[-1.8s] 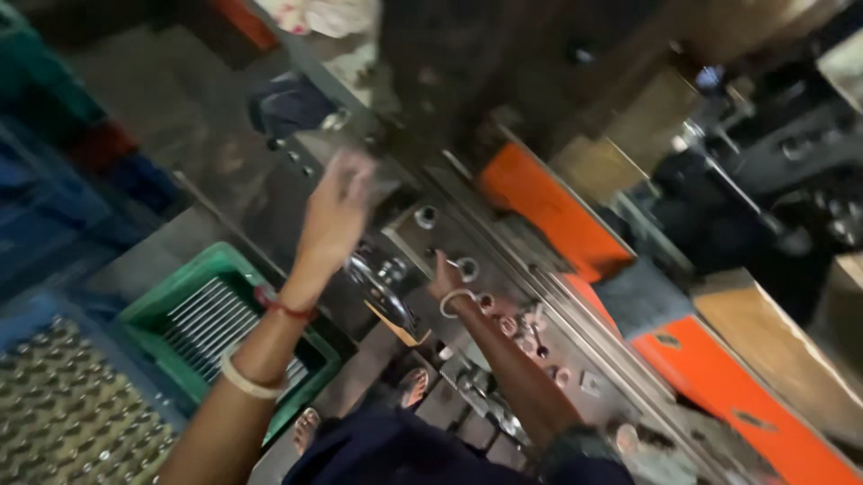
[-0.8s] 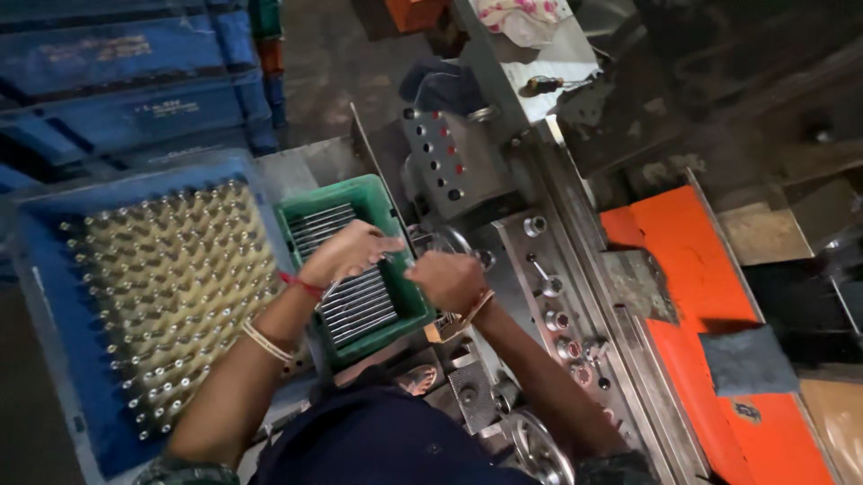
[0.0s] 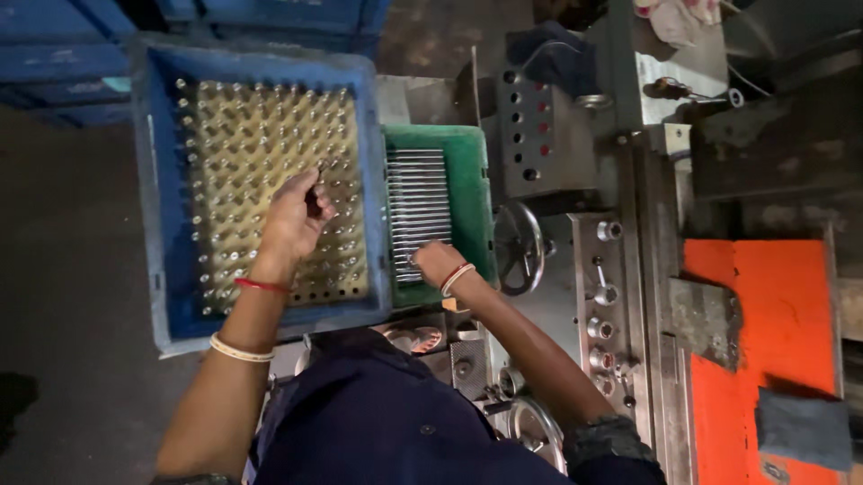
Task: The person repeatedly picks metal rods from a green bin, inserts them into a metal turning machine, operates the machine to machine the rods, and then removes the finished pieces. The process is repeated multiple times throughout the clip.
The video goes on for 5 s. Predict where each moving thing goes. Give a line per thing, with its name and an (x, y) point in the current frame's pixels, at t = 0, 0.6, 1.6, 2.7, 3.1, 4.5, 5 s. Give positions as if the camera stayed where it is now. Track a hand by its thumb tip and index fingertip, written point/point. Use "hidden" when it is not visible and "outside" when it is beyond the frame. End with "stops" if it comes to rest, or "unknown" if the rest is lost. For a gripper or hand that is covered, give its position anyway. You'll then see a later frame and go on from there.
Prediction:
steel rod: hidden hidden (433, 250) (495, 297) (440, 331) (448, 294) (568, 281)
small metal clamp dog: (313, 199) (270, 219) (427, 243) (497, 297) (489, 294) (475, 253) hidden
small hex key: hidden hidden hidden (524, 343) (527, 339) (541, 383) hidden
left hand: (315, 158)/(318, 166) (257, 179)/(270, 188) (425, 213)/(444, 231) (533, 303)/(505, 306) (516, 304)/(493, 317) (493, 245)/(494, 252) (622, 259)/(623, 263)
right hand: (423, 261)/(418, 262) (329, 281)/(327, 274) (433, 255)/(429, 248) (522, 364)/(524, 357) (525, 358)/(530, 346) (530, 374)/(538, 394) outside

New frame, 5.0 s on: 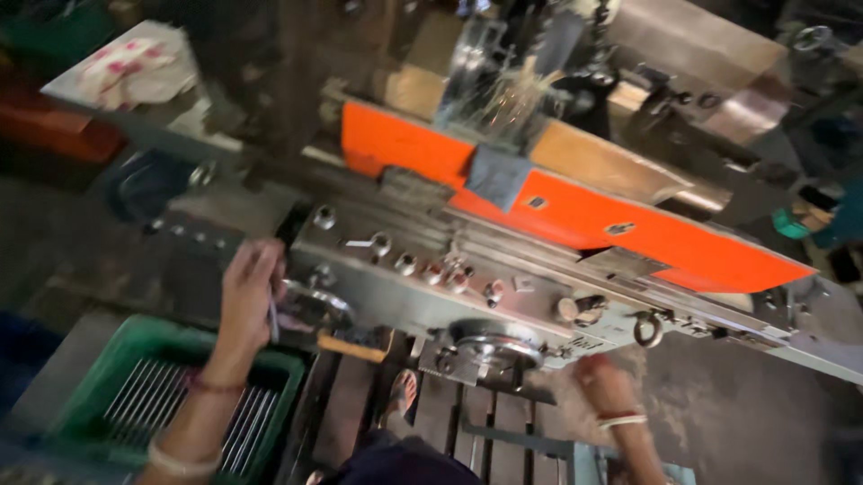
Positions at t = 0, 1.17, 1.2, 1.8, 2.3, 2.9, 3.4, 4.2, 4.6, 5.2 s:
steel rod: hidden hidden hidden (536, 63) (536, 63) (536, 63) (535, 60) (532, 69) (513, 76) (515, 68)
steel rod: (272, 313) hidden hidden hidden (533, 119) (532, 116) (533, 117) (536, 112) (529, 110) (529, 77)
small metal clamp dog: hidden hidden hidden hidden (506, 64) (506, 64) (506, 63) (505, 66) (498, 70) (486, 77)
left hand: (274, 255)/(279, 254) (539, 101)/(538, 106) (541, 100)/(539, 106) (539, 101)/(538, 106) (545, 49)/(547, 59) (530, 44)/(532, 53) (531, 46)/(532, 61) (513, 49)/(514, 56) (507, 65)/(514, 62) (508, 48)/(510, 47)
right hand: (574, 366)/(580, 364) (794, 163)/(800, 197) (795, 163)/(801, 196) (795, 162)/(801, 200) (796, 165)/(802, 200) (799, 171)/(803, 204) (800, 174)/(806, 207) (786, 183)/(791, 218) (801, 153)/(802, 193) (798, 154)/(801, 189)

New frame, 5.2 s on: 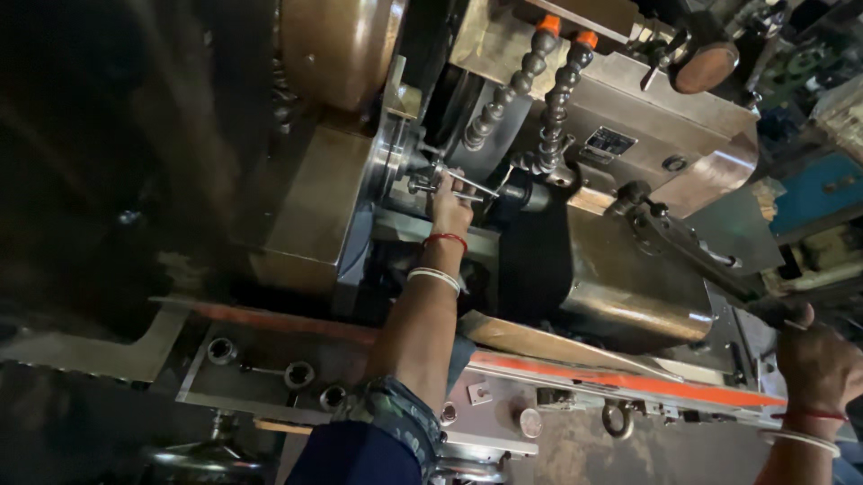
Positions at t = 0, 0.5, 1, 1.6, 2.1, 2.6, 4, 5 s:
steel rod: (449, 193) (447, 191) (440, 201) (101, 403) outside outside outside hidden
long dark tailstock lever: (719, 273) (697, 273) (710, 276) stops
small metal clamp dog: (415, 186) (413, 189) (343, 232) (169, 337) outside hidden hidden outside
left hand: (440, 153)/(443, 150) (436, 153)/(437, 150) (446, 167)/(447, 161) (196, 366)/(163, 336) outside outside outside outside
right hand: (801, 307)/(800, 340) (786, 332)/(791, 376) (750, 368)/(768, 358) (227, 422)/(218, 386) outside outside outside outside

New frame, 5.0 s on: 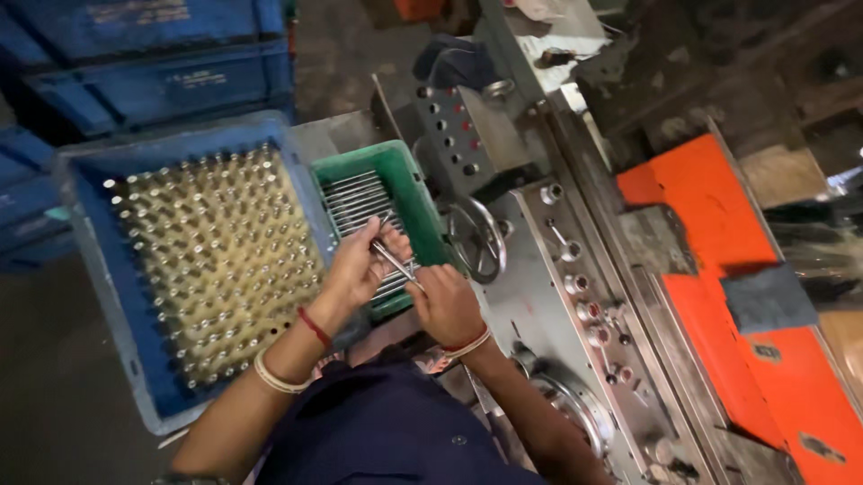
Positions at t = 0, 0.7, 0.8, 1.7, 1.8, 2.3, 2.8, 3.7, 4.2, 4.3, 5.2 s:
steel rod: (396, 264) (365, 307) (363, 311) (347, 265) (331, 269) (523, 226) (825, 229) hidden hidden hidden hidden
small metal clamp dog: (376, 242) (389, 249) (390, 250) (337, 220) (325, 226) (542, 194) outside hidden hidden hidden hidden
small hex key: hidden (437, 279) (436, 276) (486, 302) hidden hidden hidden hidden hidden hidden hidden
left hand: (376, 215)/(389, 224) (421, 243)/(411, 268) (423, 249)/(411, 270) (341, 193)/(350, 205) (326, 207)/(339, 211) (561, 175)/(559, 177) outside (847, 282)/(836, 285) (840, 284)/(833, 285) (841, 283)/(834, 285) outside
right hand: (408, 286)/(420, 280) (442, 293)/(442, 275) (443, 293)/(442, 276) (488, 323)/(495, 340) (508, 363)/(505, 376) outside/(600, 484) outside outside outside outside outside

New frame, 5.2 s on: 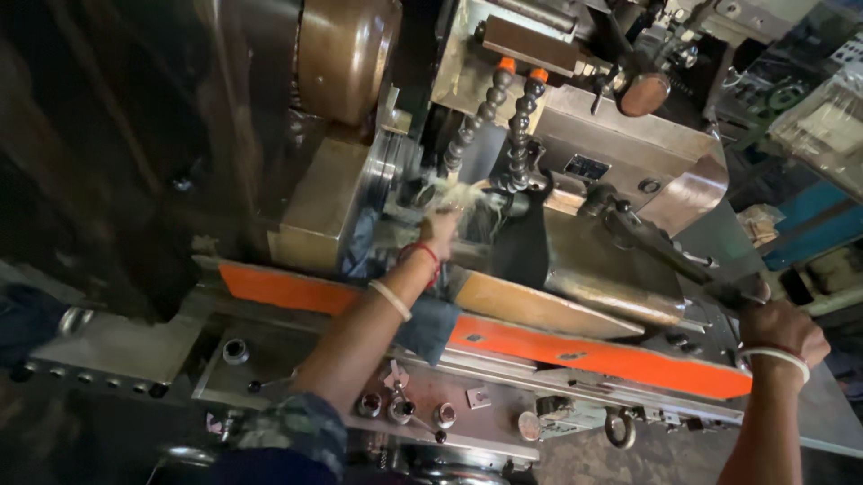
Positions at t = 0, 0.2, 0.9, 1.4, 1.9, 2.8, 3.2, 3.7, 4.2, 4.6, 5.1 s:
steel rod: hidden (461, 187) (461, 187) (464, 186) (461, 186) (427, 193) (438, 193) (457, 209) (321, 240) (67, 446) outside
steel rod: hidden (458, 258) (467, 235) (465, 233) (463, 230) (444, 204) (455, 182) stops
small metal clamp dog: hidden hidden (429, 176) (431, 175) (430, 176) (418, 187) (413, 193) (425, 206) (317, 238) (73, 439) outside
small hex key: hidden hidden hidden hidden hidden hidden hidden hidden hidden (251, 392) outside
left hand: (465, 197)/(464, 198) (471, 186)/(472, 184) (453, 162)/(455, 168) (458, 162)/(459, 174) (443, 156)/(456, 166) (430, 170)/(433, 174) (428, 163)/(435, 160) (451, 177)/(458, 179) (343, 248)/(323, 253) (85, 404)/(98, 423) outside
right hand: (762, 281)/(772, 315) (763, 281)/(775, 317) (768, 289)/(774, 331) (767, 291)/(778, 333) (772, 291)/(785, 329) (766, 277)/(763, 308) (755, 299)/(769, 336) (736, 307)/(761, 292) (261, 382)/(274, 371) (214, 417)/(231, 414) (69, 475)/outside

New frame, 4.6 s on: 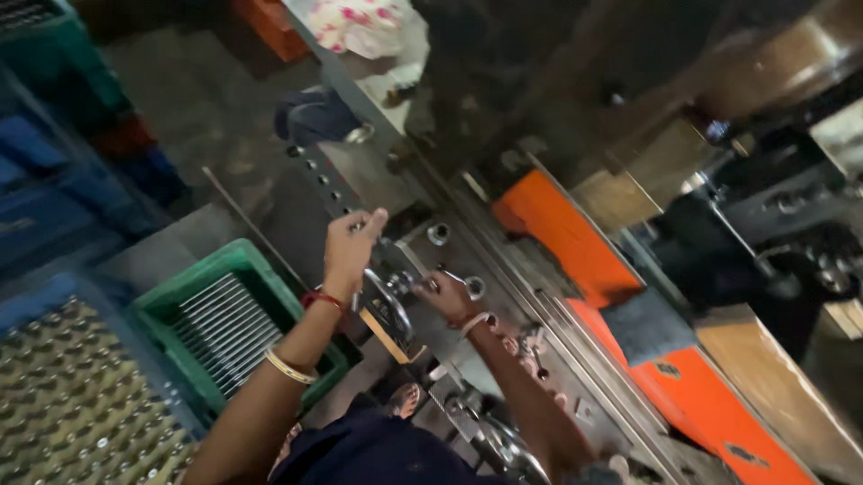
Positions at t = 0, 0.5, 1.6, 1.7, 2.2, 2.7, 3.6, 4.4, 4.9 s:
steel rod: (357, 229) (308, 242) (198, 389) (200, 389) (246, 370) (259, 382) hidden hidden hidden
steel rod: hidden hidden hidden hidden hidden hidden (182, 433) (247, 435) (218, 411)
small metal clamp dog: (357, 226) (309, 240) (180, 373) (111, 376) hidden hidden (134, 421) (244, 387) (228, 398)
small hex key: (445, 276) (346, 250) hidden hidden hidden hidden hidden hidden (264, 445)
left hand: (384, 210)/(379, 228) (330, 220)/(328, 244) (124, 324)/(143, 346) (44, 338)/(60, 360) (165, 470)/(173, 474) (169, 473)/(174, 479) (100, 396)/(127, 406) (240, 370)/(256, 361) (247, 392)/(252, 406)
right hand: (415, 275)/(421, 281) (360, 249)/(354, 269) (206, 410)/(207, 405) (222, 406)/(223, 399) (250, 380)/(250, 375) (253, 377)/(254, 372) (207, 445)/(226, 435) (250, 481)/(269, 457) (277, 460)/(276, 446)

